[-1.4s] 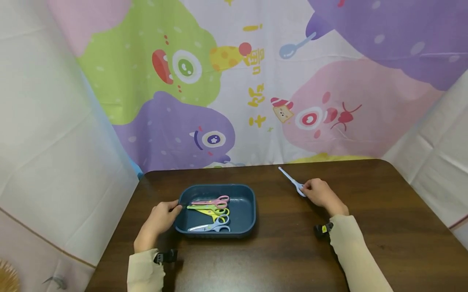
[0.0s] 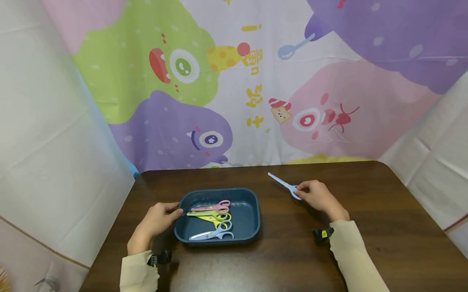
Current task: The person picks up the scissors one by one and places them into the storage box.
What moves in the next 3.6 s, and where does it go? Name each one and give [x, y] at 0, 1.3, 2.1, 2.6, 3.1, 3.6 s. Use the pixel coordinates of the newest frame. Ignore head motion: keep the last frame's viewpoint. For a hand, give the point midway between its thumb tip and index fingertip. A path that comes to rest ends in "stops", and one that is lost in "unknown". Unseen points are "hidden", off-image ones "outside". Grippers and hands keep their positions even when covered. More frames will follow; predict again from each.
light blue scissors: [287, 186] [236, 185] [215, 201] [209, 211] [205, 212] [204, 214]
right hand: [290, 189] [245, 186] [225, 196] [219, 204] [214, 207] [211, 206]

